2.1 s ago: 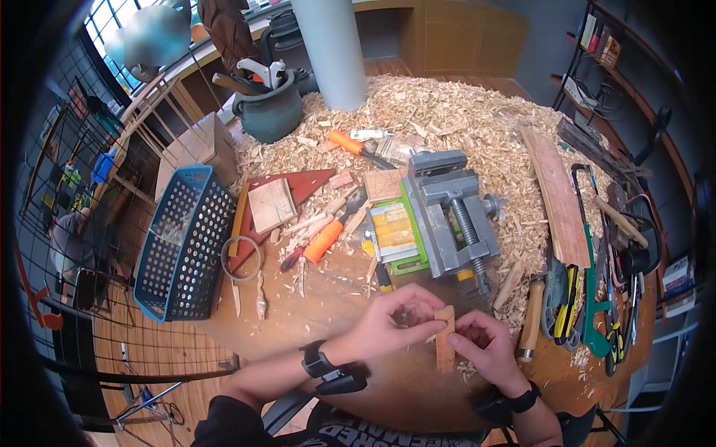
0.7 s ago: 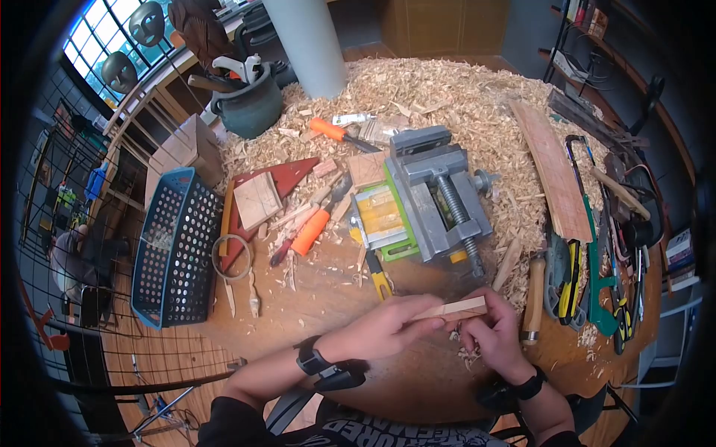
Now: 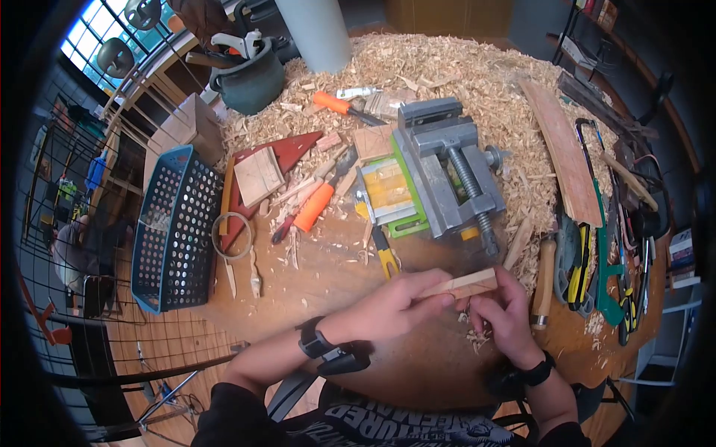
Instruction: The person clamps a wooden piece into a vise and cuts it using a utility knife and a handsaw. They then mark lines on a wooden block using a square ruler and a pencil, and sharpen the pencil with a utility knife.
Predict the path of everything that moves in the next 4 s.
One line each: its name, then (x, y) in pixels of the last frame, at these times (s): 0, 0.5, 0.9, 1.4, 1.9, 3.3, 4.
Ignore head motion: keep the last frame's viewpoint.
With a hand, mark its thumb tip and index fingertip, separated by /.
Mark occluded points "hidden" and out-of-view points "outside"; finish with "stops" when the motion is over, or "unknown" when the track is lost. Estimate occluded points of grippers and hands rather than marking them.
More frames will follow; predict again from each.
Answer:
left hand: (448, 305)/(455, 294) (449, 295)/(457, 292) (447, 290)/(458, 292) (446, 280)/(454, 296) stops
right hand: (473, 297)/(470, 281) (473, 290)/(466, 276) (474, 289)/(469, 282) (475, 289)/(465, 279) (475, 293)/(466, 277) (479, 288)/(471, 282) (481, 289)/(478, 268)

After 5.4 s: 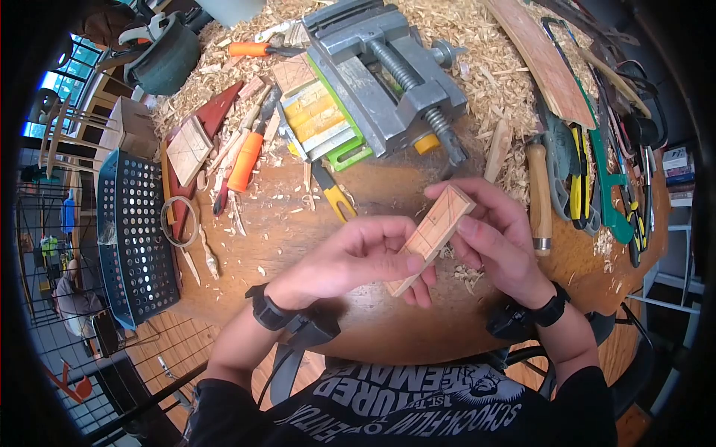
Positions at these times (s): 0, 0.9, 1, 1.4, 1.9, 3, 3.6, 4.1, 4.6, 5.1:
small marked wooden block: (431, 237) (413, 232) (409, 225) (406, 219) (410, 221) stops
left hand: (418, 260)/(434, 257) (417, 257)/(441, 253) (417, 251)/(439, 245) (410, 248)/(436, 233) (415, 250)/(438, 234) (409, 253)/(437, 235) (410, 259)/(439, 231) (410, 264)/(442, 228) (407, 264)/(445, 227) (408, 255)/(449, 223)
right hand: (462, 227)/(432, 193) (458, 211)/(438, 209) (461, 209)/(445, 215) (462, 206)/(454, 222) (460, 207)/(452, 223) (459, 212)/(451, 232) (459, 213)/(452, 232) (457, 209)/(451, 230) (459, 210)/(455, 231) (463, 207)/(456, 227)

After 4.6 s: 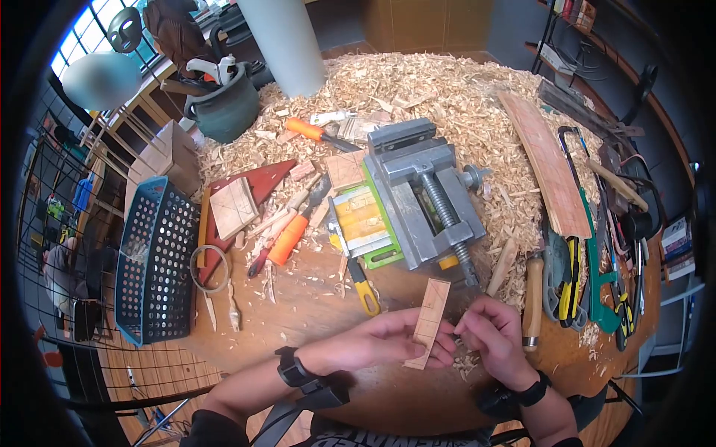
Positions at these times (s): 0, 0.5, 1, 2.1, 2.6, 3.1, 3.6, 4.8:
left hand: (420, 352)/(453, 326) (422, 345)/(456, 323) (421, 348)/(455, 324) (419, 347)/(451, 317) (418, 348)/(450, 314) (423, 349)/(447, 309) (413, 326)/(430, 304) (410, 325)/(418, 305)
right hand: (466, 314)/(460, 330) (469, 312)/(461, 327) (469, 313)/(461, 330) (464, 321)/(456, 335) (455, 326)/(446, 331) (438, 344)/(436, 337) (440, 339)/(439, 333) (438, 341)/(440, 339)

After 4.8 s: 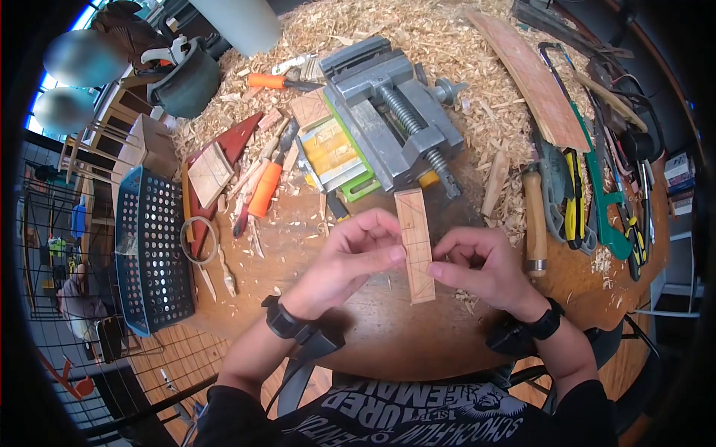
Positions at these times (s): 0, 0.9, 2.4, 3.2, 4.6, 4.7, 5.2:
small marked wooden block: (415, 246) (412, 274) (445, 324) (405, 308) (452, 284) (450, 263) (422, 286)
left hand: (395, 254)/(400, 231) (384, 267)/(392, 213) (407, 338)/(407, 324) (362, 319)/(361, 296) (416, 301)/(419, 280) (416, 275)/(415, 254) (395, 242)/(392, 242)
right hand: (430, 270)/(433, 267) (432, 294)/(440, 285) (482, 336)/(480, 319) (446, 325)/(448, 306) (492, 294)/(489, 279) (491, 274)/(488, 260) (459, 298)/(452, 282)

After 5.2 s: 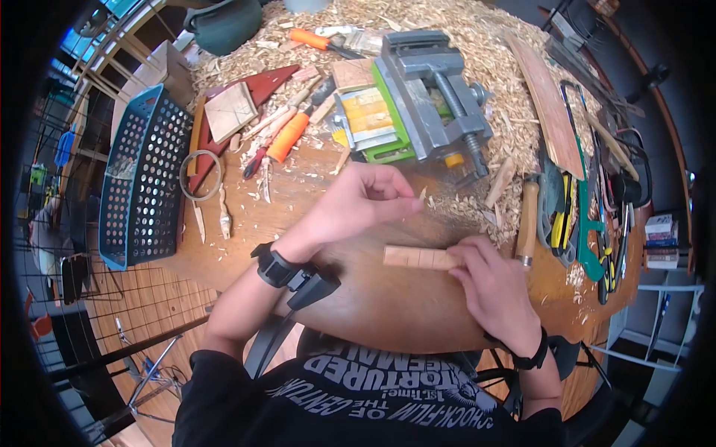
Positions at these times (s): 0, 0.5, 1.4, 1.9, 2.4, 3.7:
small marked wooden block: (423, 258) (418, 237) (419, 244) stops
left hand: (416, 208)/(412, 207) (381, 156)/(365, 183) (378, 156)/(363, 182) (368, 149)/(351, 178) (367, 150)/(354, 183) (371, 157)/(356, 183)
right hand: (459, 273)/(456, 256) (455, 253)/(451, 235) (478, 212)/(483, 225) (506, 190)/(497, 191) (507, 196)/(496, 199) (584, 237)/(590, 234)

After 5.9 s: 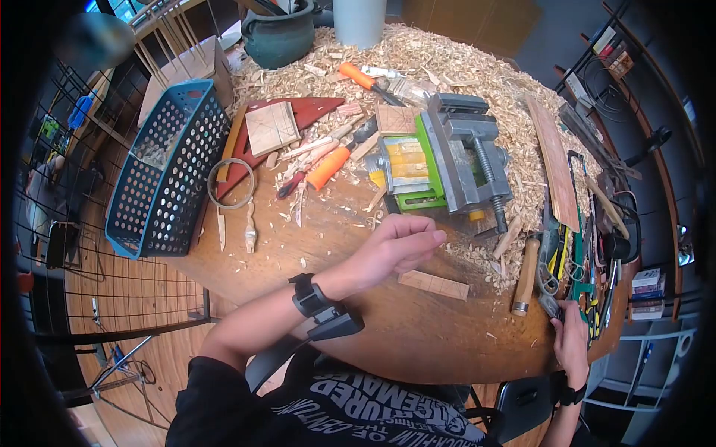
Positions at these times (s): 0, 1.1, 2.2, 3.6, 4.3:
metal square ruler: (554, 293) (606, 292) (605, 324) (577, 317) (573, 301)
green-handled hacksaw: (578, 246) (592, 257) (587, 262) stops
right hand: (557, 321)/(561, 306) (600, 320)/(600, 317) (636, 351)/(622, 356) (552, 372)/(568, 363) (520, 366)/(539, 355)

